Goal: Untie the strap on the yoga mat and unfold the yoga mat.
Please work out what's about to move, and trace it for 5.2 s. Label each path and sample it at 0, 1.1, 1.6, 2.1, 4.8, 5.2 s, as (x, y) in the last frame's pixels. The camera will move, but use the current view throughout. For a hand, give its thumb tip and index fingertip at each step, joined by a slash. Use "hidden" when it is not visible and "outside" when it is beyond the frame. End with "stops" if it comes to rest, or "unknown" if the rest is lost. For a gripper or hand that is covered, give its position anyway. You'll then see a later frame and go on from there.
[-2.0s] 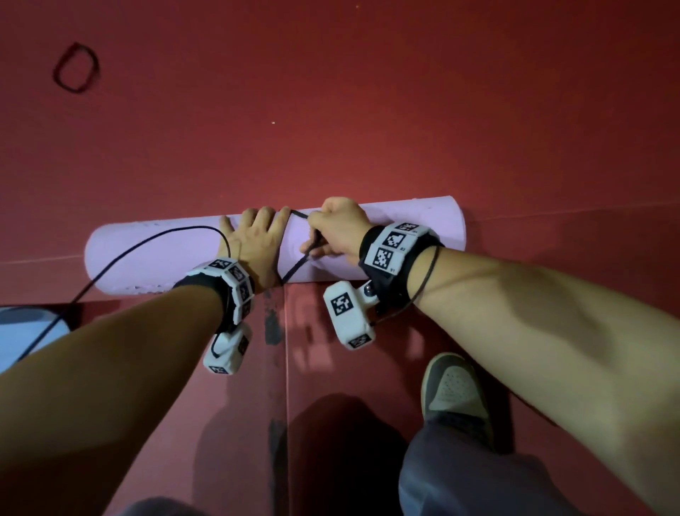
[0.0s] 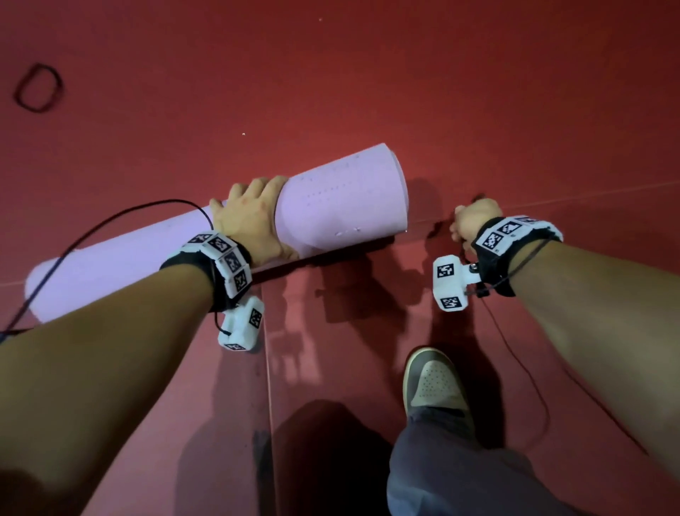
lilac yoga mat: (228, 232) (241, 275) (239, 278) (240, 307) (281, 345) (282, 370)
black loop strap: (444, 226) (292, 160) (323, 56) (323, 56) hidden hidden
left hand: (296, 261)/(284, 184) (257, 307)/(248, 232) (263, 312)/(247, 236) (263, 281)/(243, 272) (256, 393)/(197, 341) (260, 437)/(200, 377)
right hand: (458, 210)/(459, 209) (286, 149)/(285, 140) (289, 249)/(298, 227) (279, 265)/(297, 260) (273, 315)/(259, 272) (282, 319)/(257, 272)

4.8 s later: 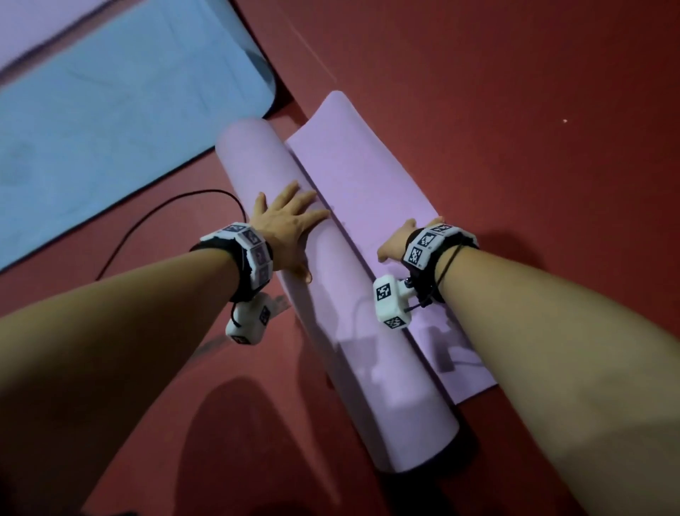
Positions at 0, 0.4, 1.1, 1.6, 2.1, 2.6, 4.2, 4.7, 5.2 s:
lilac yoga mat: (356, 282) (335, 293) (285, 317) (258, 333) (253, 340) (241, 354) (207, 338) (181, 333) (194, 350)
left hand: (308, 283)/(327, 211) (278, 304)/(301, 231) (204, 337)/(218, 290) (172, 333)/(181, 298) (172, 322)/(164, 304) (149, 325)/(130, 310) (106, 332)/(62, 297) (83, 354)/(37, 296) (67, 374)/(20, 334)
right hand: (378, 260)/(412, 225) (379, 270)/(411, 224) (314, 330)/(329, 308) (260, 314)/(260, 273) (209, 326)/(211, 296) (163, 341)/(150, 315) (148, 362)/(149, 300) (124, 366)/(133, 329) (116, 365)/(122, 331)

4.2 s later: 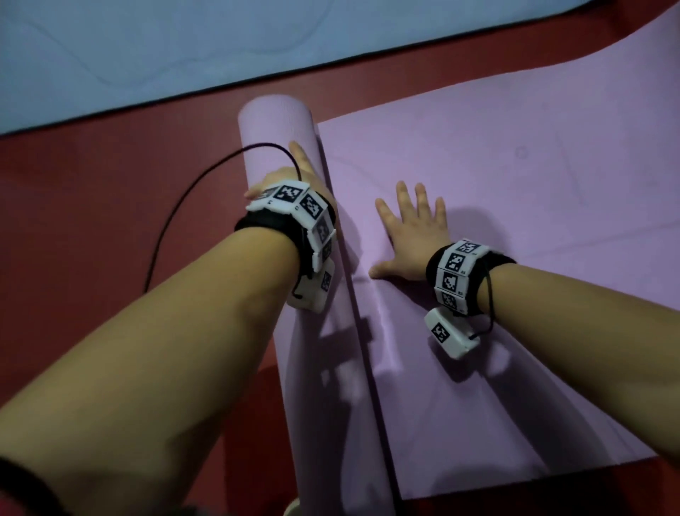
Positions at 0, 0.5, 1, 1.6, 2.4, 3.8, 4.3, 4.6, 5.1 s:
lilac yoga mat: (478, 266) (499, 251) (479, 276) (436, 298) (259, 372) (205, 368) (185, 366) (180, 365) (151, 353)
left hand: (331, 219)/(286, 158) (324, 237)/(281, 143) (318, 255)/(261, 186) (307, 322)/(247, 245) (127, 366)/(135, 310) (54, 416)/(10, 353) (7, 418)/(10, 358) (44, 412)/outside (14, 414)/outside
right hand: (369, 271)/(381, 197) (349, 266)/(356, 226) (341, 263)/(345, 224) (304, 266)/(313, 283) (111, 327)/(208, 292) (104, 351)/(89, 336) (34, 374)/(69, 347) (43, 377)/(45, 352) (31, 366)/(48, 334)

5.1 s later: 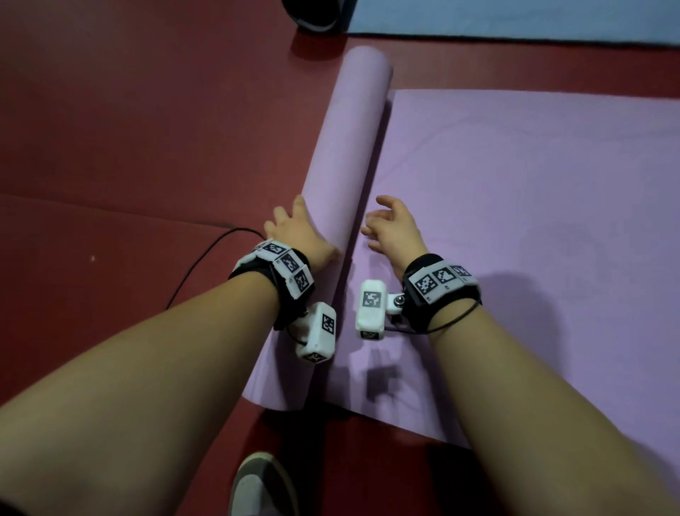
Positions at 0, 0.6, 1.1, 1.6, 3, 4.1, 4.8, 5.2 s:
lilac yoga mat: (489, 250) (479, 221) (432, 231) (353, 244) (250, 218) (188, 213) (160, 205) (158, 202)
left hand: (339, 253)/(298, 201) (298, 241)/(290, 210) (303, 253)/(257, 196) (234, 249)/(220, 208) (152, 259)/(133, 207) (76, 251)/(82, 206) (68, 247)/(71, 234) (90, 241)/(79, 228)
right hand: (367, 220)/(375, 201) (329, 235)/(336, 223) (327, 224)/(335, 218) (284, 206)/(299, 198) (170, 158)/(166, 151) (94, 188)/(96, 156) (88, 218)/(71, 190) (94, 224)/(83, 199)

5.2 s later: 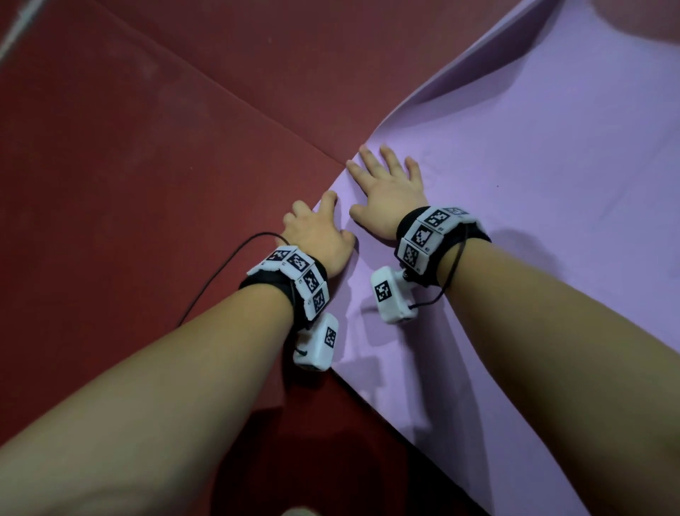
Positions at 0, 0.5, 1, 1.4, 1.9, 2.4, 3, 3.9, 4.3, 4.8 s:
lilac yoga mat: (499, 239) (520, 224) (522, 217) (510, 218) (524, 240) (580, 256) outside stops
left hand: (345, 231)/(331, 201) (390, 203)/(363, 175) (401, 209)/(364, 170) (401, 211)/(363, 175) (404, 209)/(363, 171) (387, 239)/(373, 203) (429, 320)/(432, 270) unknown
right hand: (357, 206)/(350, 159) (373, 145)/(377, 119) (405, 121)/(410, 84) (403, 93)/(435, 50) (414, 121)/(423, 72) (437, 214)/(413, 166) (502, 308)/(522, 240) unknown

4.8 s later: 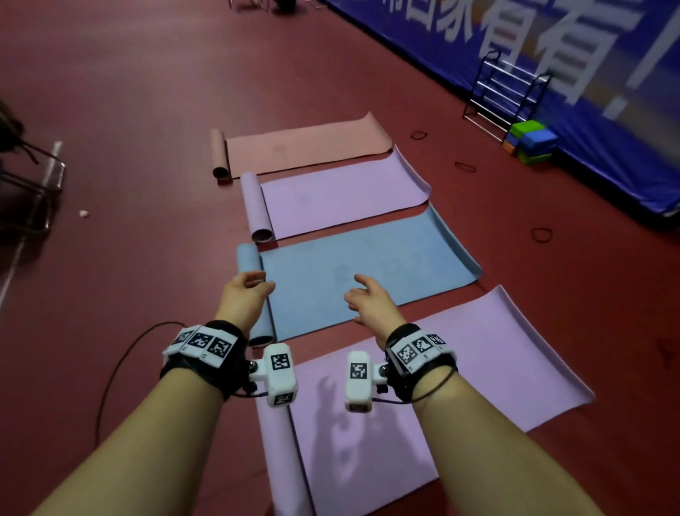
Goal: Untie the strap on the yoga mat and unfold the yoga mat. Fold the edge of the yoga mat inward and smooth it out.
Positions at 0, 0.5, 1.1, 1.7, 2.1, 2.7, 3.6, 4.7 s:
left hand: (271, 282)/(265, 274) (128, 203)/(133, 199) (97, 135)/(103, 134) (94, 71)/(97, 72) (89, 42)/(92, 43) (126, 11)/(130, 12) outside/(205, 1) outside
right hand: (344, 294)/(352, 276) (204, 216)/(220, 207) (162, 156)/(176, 154) (146, 83)/(157, 84) (126, 52)/(137, 54) (158, 24)/(166, 27) (204, 17)/(212, 23) outside

